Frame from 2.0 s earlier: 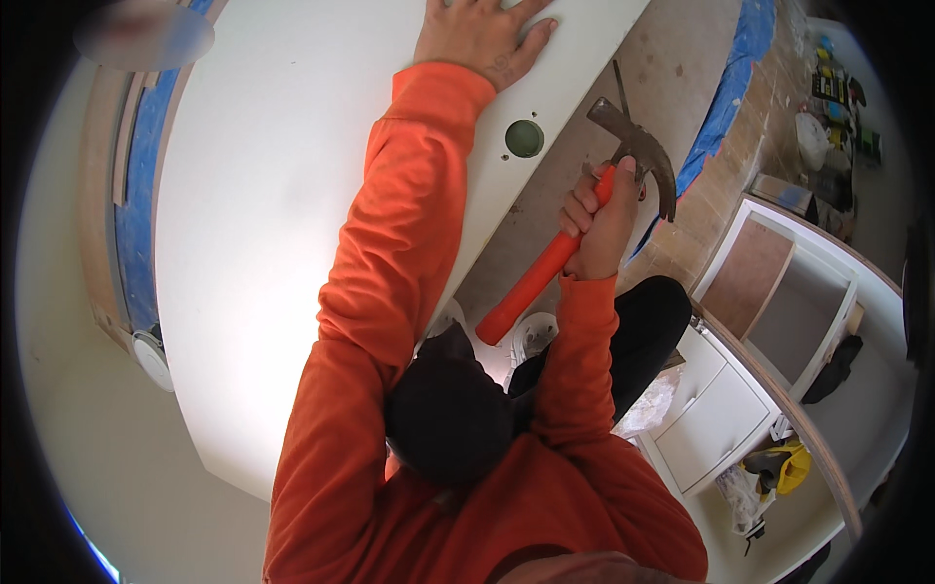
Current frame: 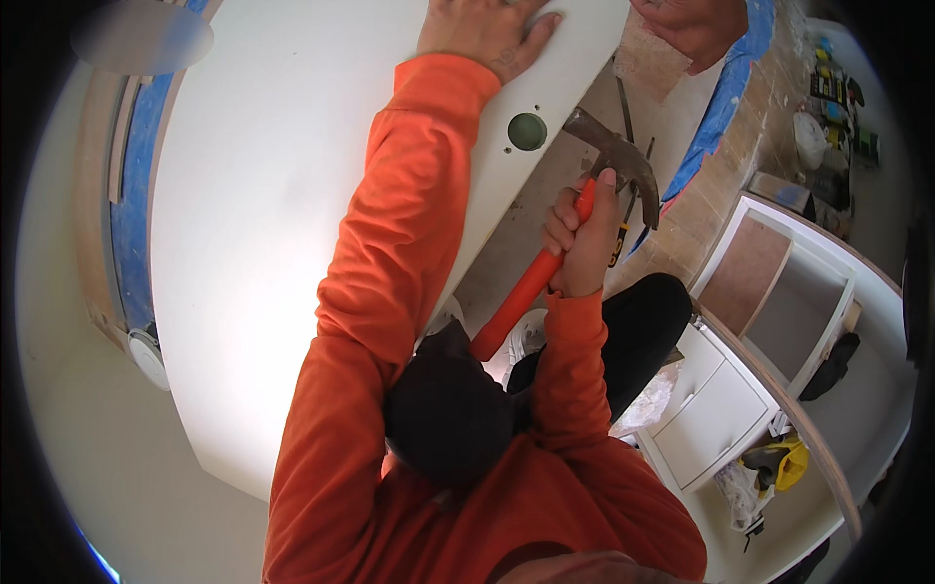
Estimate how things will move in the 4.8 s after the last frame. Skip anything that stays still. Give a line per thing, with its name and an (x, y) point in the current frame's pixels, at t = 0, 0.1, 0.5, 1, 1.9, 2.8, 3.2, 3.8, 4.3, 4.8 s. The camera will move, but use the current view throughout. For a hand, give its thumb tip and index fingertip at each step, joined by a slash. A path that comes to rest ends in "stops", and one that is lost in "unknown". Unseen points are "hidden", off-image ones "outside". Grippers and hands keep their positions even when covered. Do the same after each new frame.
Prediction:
claw hammer with orange handle: (567, 234) (568, 237) (563, 228) (557, 233) (541, 235) (528, 248) (544, 271) (522, 279) (553, 276) (544, 271)
large white cabinet door panel with hinge holes: hidden hidden (322, 169) (321, 169) (337, 142) (307, 190) (321, 231) (332, 249) (345, 243) (339, 244)
right hand: (617, 174)/(581, 188) (617, 178)/(580, 189) (616, 175)/(579, 185) (605, 178)/(568, 188) (588, 187)/(553, 201) (573, 206)/(534, 220) (593, 211)/(564, 221) (580, 223)/(537, 218) (612, 219)/(567, 218) (602, 214)/(560, 220)

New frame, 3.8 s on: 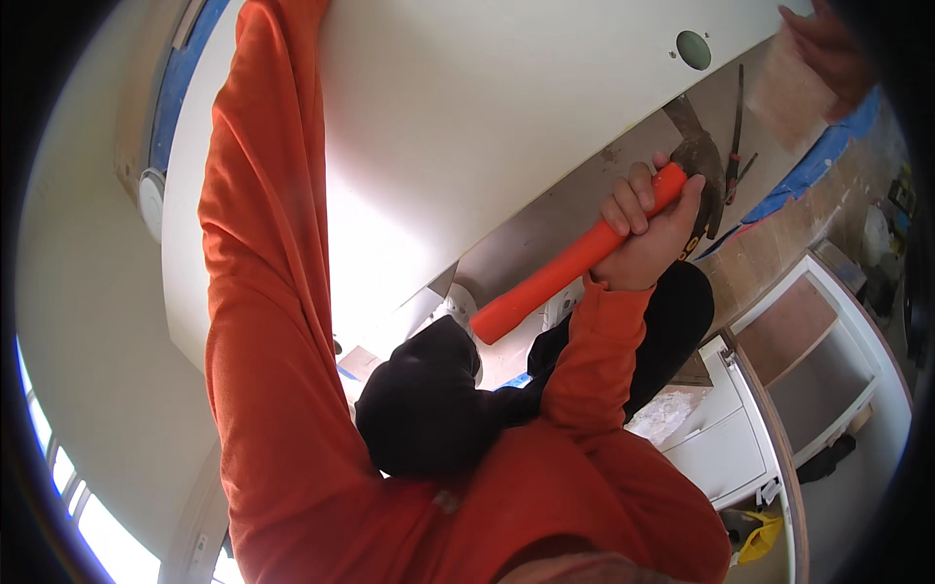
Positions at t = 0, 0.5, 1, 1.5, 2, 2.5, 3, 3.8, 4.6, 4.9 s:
claw hammer with orange handle: (625, 219) (656, 231) (649, 221) (634, 243) (608, 262) (609, 250) (616, 241) (594, 255) (676, 268) (665, 284)
large white cabinet door panel with hinge holes: (402, 131) (421, 127) (414, 126) (412, 131) (412, 135) (411, 134) (410, 134) (407, 126) (405, 96) (363, 82)
right hand: (705, 181)/(666, 156) (736, 191)/(693, 172) (730, 181)/(684, 170) (711, 193)/(667, 189) (689, 220)/(642, 211) (690, 212)/(642, 203) (702, 199)/(655, 191) (675, 213)/(627, 207) (724, 234)/(702, 234) (685, 252)/(669, 245)

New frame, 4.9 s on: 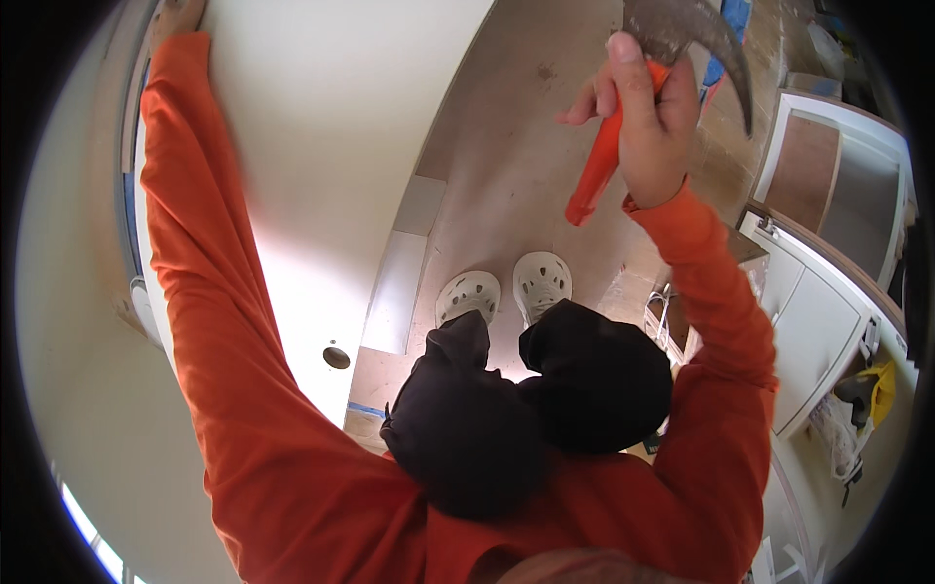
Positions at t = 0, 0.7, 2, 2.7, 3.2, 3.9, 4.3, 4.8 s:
claw hammer with orange handle: (640, 91) (542, 92) (515, 105) (510, 132) (510, 156) (491, 185) (500, 196) (484, 224)
left hand: outside (169, 46)/(147, 75) (172, 43)/(147, 67) (174, 45)/(140, 75) (188, 43)/(158, 53) (177, 39)/(149, 68) (181, 36)/(150, 67) (182, 41)/(153, 59)
right hand: (629, 37)/(617, 55) (557, 53)/(535, 70) (528, 85)/(513, 103) (512, 121)/(498, 132) (502, 149)/(489, 150) (474, 187)/(474, 178) (457, 205)/(465, 189) (457, 235)/(461, 208)

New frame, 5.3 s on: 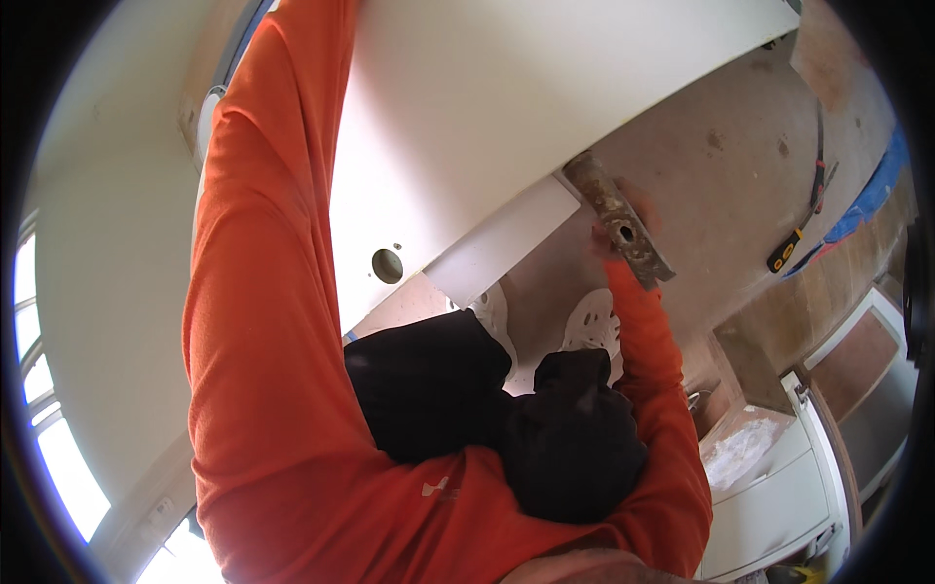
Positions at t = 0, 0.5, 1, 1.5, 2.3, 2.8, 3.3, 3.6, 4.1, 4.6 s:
claw hammer with orange handle: (617, 226) (688, 317) (684, 325) (661, 324) (609, 308) (604, 239) (618, 267) (627, 289) (645, 335) (572, 330)
large white cabinet door panel with hinge holes: (467, 58) (388, 149) (412, 123) (428, 120) (438, 175) (425, 144) (427, 146) (434, 161) (363, 183) (365, 161)
left hand: outside (178, 177)/(172, 184) (235, 288)/(231, 317) (229, 320)/(247, 328) (241, 352)/(259, 353) (243, 352)/(262, 345) (241, 361)/(258, 352) (243, 356)/(262, 351) (182, 221)/(178, 210) (219, 119)/(225, 128)
right hand: (584, 224)/(603, 203) (690, 339)/(678, 288) (688, 293)/(681, 295) (685, 297)/(669, 300) (600, 276)/(607, 284) (592, 218)/(583, 213) (554, 217)/(547, 213) (562, 218)/(554, 214) (704, 328)/(685, 309) (629, 314)/(602, 288)

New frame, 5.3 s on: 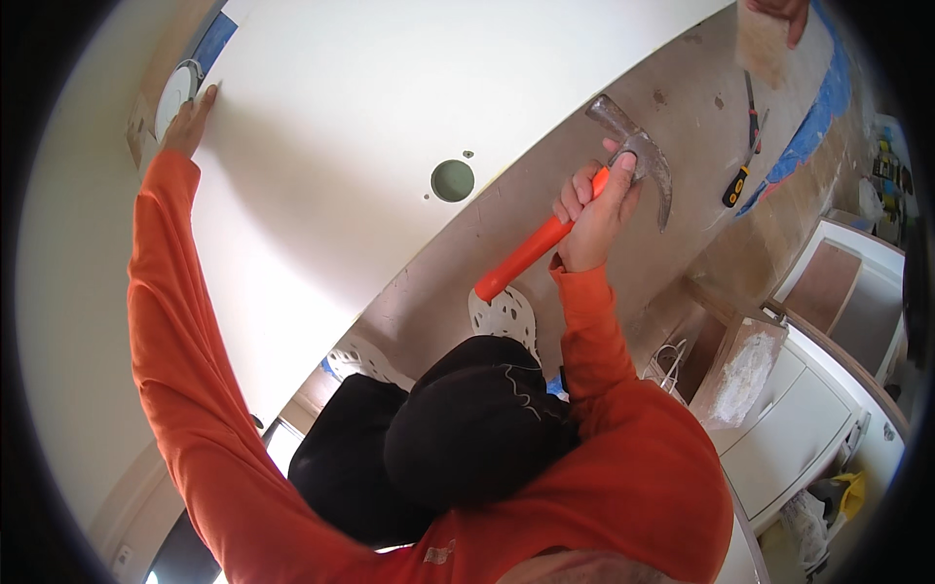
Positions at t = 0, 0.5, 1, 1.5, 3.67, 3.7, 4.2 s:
claw hammer with orange handle: (587, 197) (595, 206) (607, 207) (624, 197) (583, 220) (579, 230) (511, 278)
large white cabinet door panel with hinge holes: (373, 117) (375, 126) (371, 138) (371, 140) (335, 188) (340, 187) (332, 191)
left hand: (209, 89)/(196, 101) (213, 83)/(201, 96) (214, 81)/(201, 94) (215, 82)/(205, 90) (206, 78)/(201, 82) (210, 75)/(206, 80) (196, 100)/(200, 105)
right hand: (638, 158)/(610, 147) (656, 171)/(621, 154) (664, 169)/(630, 154) (685, 146)/(650, 142) (650, 167)/(612, 171) (645, 176)/(606, 179) (576, 237)/(539, 227)

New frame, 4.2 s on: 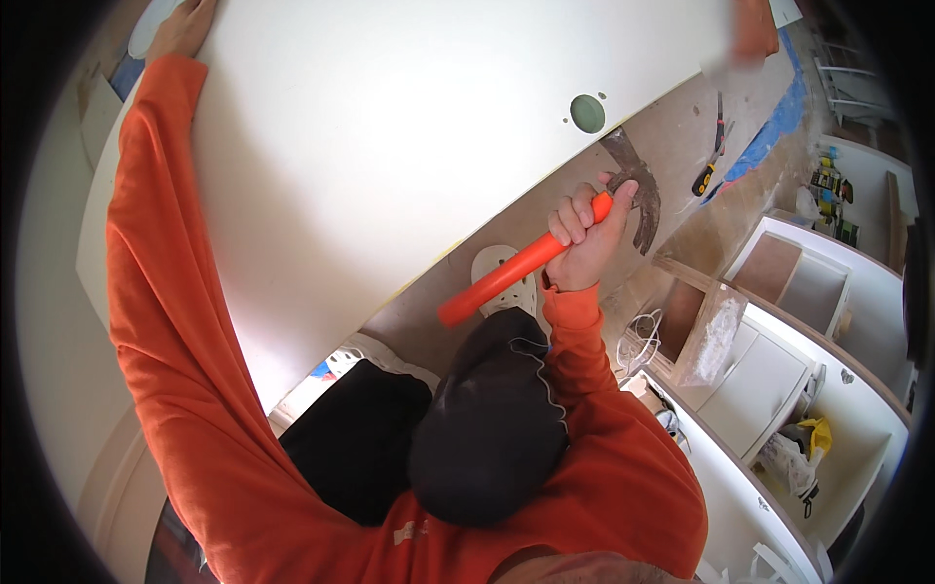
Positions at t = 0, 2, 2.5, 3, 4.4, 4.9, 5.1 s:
claw hammer with orange handle: (573, 226) (580, 263) (571, 278) (793, 376) (502, 278) (484, 280) (482, 279)
large white cabinet door panel with hinge holes: (394, 102) hidden hidden (333, 141) (340, 135) (307, 152) (282, 138)
right hand: (643, 192)/(608, 181) (654, 202)/(614, 199) (647, 220)/(608, 217) (899, 303)/(869, 277) (582, 238)/(544, 221) (553, 246)/(520, 229) (544, 248)/(511, 231)

